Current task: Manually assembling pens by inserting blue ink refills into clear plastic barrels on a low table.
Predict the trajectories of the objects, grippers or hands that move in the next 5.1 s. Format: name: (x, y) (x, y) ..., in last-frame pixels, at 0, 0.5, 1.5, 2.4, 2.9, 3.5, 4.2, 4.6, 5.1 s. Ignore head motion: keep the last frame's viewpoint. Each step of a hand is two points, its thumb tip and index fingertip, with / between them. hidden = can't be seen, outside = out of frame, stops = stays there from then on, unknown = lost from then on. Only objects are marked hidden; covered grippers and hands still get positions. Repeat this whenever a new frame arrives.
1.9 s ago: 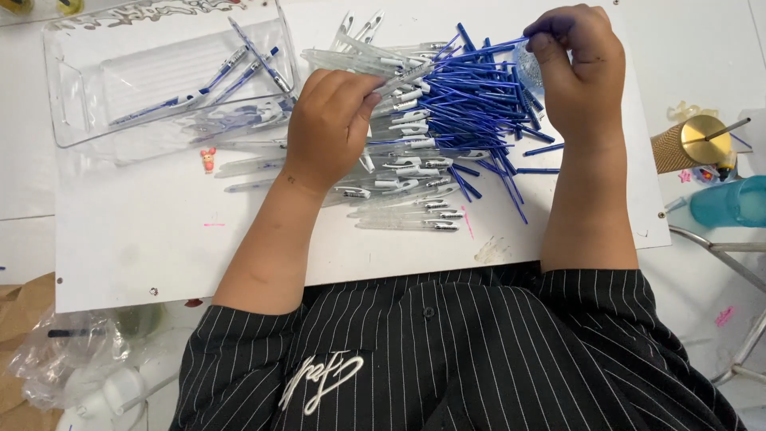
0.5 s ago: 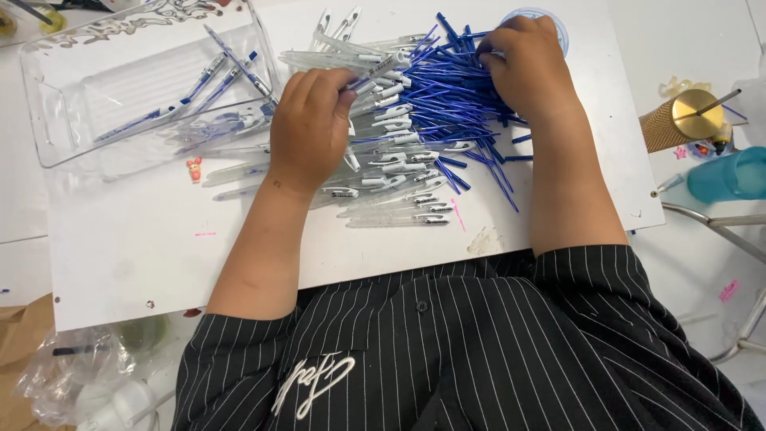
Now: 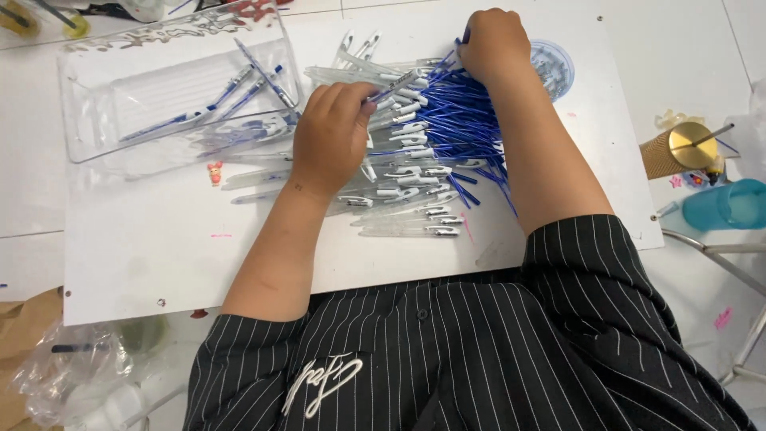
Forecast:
clear pen barrel with white clip: (383, 92) (390, 98) (396, 118) (322, 60) (147, 115) stops
short blue pen plunger: (461, 43) (450, 75) (437, 111) hidden hidden hidden hidden hidden hidden
left hand: (371, 105)/(375, 90) (377, 109)/(380, 96) (392, 123)/(388, 116) (315, 73)/(315, 49) (357, 105)/(361, 91) (364, 126)/(365, 108) (362, 122)/(363, 115) (360, 114)/(361, 106) (375, 110)/(365, 88)
right hand: (467, 46)/(472, 35) (454, 85)/(453, 72) (443, 113)/(425, 82) (488, 61)/(469, 60) (513, 45)/(517, 43) (540, 53)/(547, 44) (538, 66)/(543, 64) (541, 44)/(547, 52) (547, 33)/(554, 41)

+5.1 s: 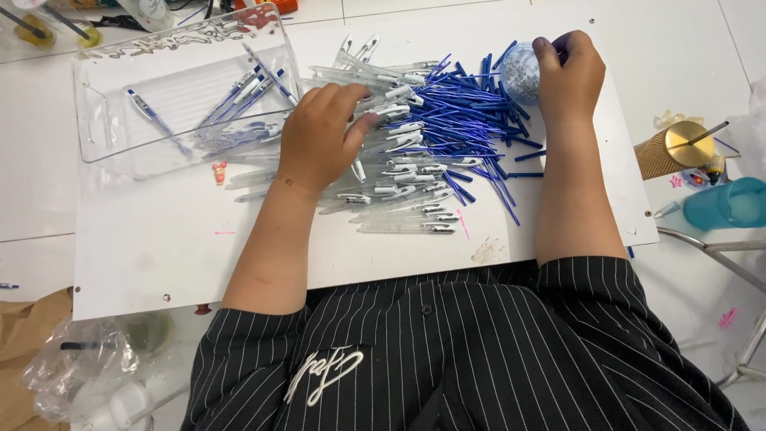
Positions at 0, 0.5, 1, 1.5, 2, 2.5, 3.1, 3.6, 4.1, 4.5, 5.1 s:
clear pen barrel with white clip: (373, 105) (385, 111) (389, 115) (394, 120) (362, 76) (380, 91) (385, 98) (394, 111) (387, 94) (375, 88) (383, 97)
blue ink refill: hidden hidden hidden hidden hidden hidden (473, 82) (516, 62) (465, 45) (373, 93) (380, 101)
left hand: (376, 115)/(366, 95) (377, 118)/(380, 104) (380, 120)/(384, 109) (384, 124)/(390, 111) (349, 94)/(363, 82) (375, 111)/(377, 95) (380, 115)/(384, 98) (390, 124)/(394, 106) (379, 113)/(389, 98) (371, 109)/(378, 91) (378, 114)/(383, 96)
right hand: (544, 40)/(551, 48) (453, 99)/(444, 93) (440, 107)/(433, 100) (436, 111)/(422, 95) (444, 111)/(444, 104) (445, 121)/(445, 112) (470, 86)/(454, 80) (485, 77)/(462, 78) (441, 112)/(435, 87) (440, 126)/(439, 115) (441, 126)/(442, 118)

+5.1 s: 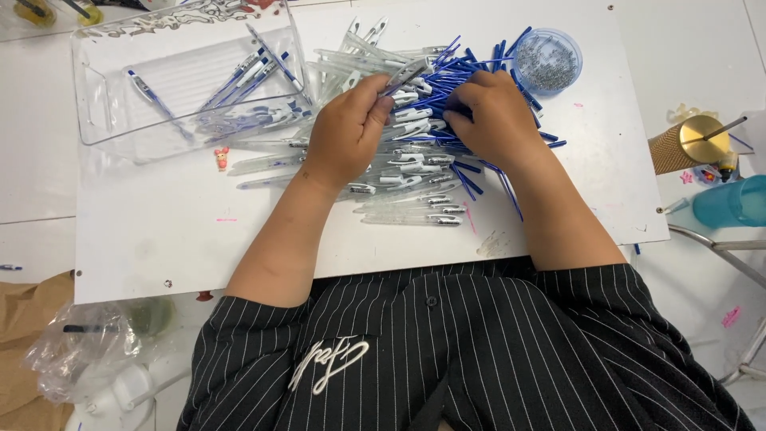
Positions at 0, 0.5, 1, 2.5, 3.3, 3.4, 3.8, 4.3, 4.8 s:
clear pen barrel with white clip: (395, 83) (395, 86) (400, 92) (410, 118) (158, 101) stops
short blue pen plunger: hidden (472, 74) (446, 77) (452, 111) hidden hidden hidden hidden hidden
left hand: (388, 101)/(394, 83) (388, 104)/(394, 81) (392, 109)/(397, 90) (403, 125)/(410, 112) (352, 85)/(360, 67) (390, 120)/(388, 103) (407, 143)/(390, 129) (402, 123)/(395, 117) (396, 117)/(391, 107)
right hand: (452, 116)/(453, 106) (471, 80)/(470, 67) (463, 88)/(453, 74) (456, 89)/(453, 126) (513, 51)/(512, 56) (520, 50)/(519, 49) (552, 70)/(564, 68) (554, 73)/(561, 70) (559, 58)/(561, 73)

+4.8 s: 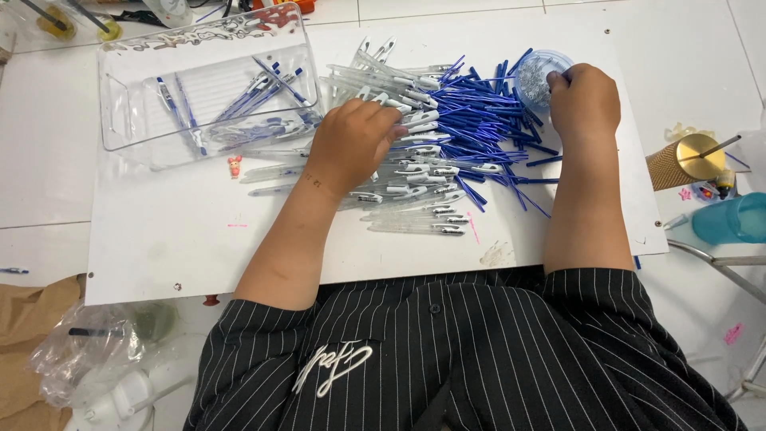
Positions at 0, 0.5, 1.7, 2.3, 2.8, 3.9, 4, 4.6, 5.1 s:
left hand: (402, 129)/(397, 119) (401, 128)/(395, 118) (400, 127)/(394, 119) (402, 128)/(397, 118) (400, 128)/(396, 120) (402, 130)/(398, 120) (401, 129)/(398, 120) (402, 123)/(415, 113) (398, 121)/(412, 110)
right hand: (557, 76)/(560, 91) (545, 94)/(557, 86) (559, 103)/(550, 92) (552, 89)/(565, 81) (545, 99)/(557, 92) (549, 68)/(546, 66) (558, 61)/(554, 59) (448, 118)/(442, 110) (458, 111)/(451, 107)

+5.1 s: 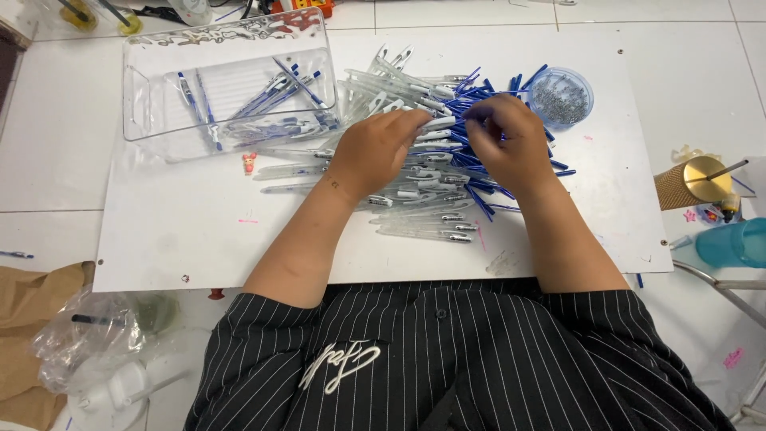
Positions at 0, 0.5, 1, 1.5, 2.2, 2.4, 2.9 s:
clear pen barrel with white clip: (425, 127) (425, 129) (419, 118) (422, 119) (416, 115) stops
left hand: (413, 127)/(428, 117) (414, 127)/(427, 119) (408, 120)/(419, 112) (403, 125)/(419, 112) (405, 116)/(414, 109) (396, 121)/(412, 102) (394, 123)/(412, 104)
right hand: (473, 120)/(466, 116) (462, 122)/(455, 114) (458, 142)/(453, 130) (466, 141)/(464, 131) (481, 127)/(480, 115) (513, 99)/(504, 92) (521, 90)/(511, 85)

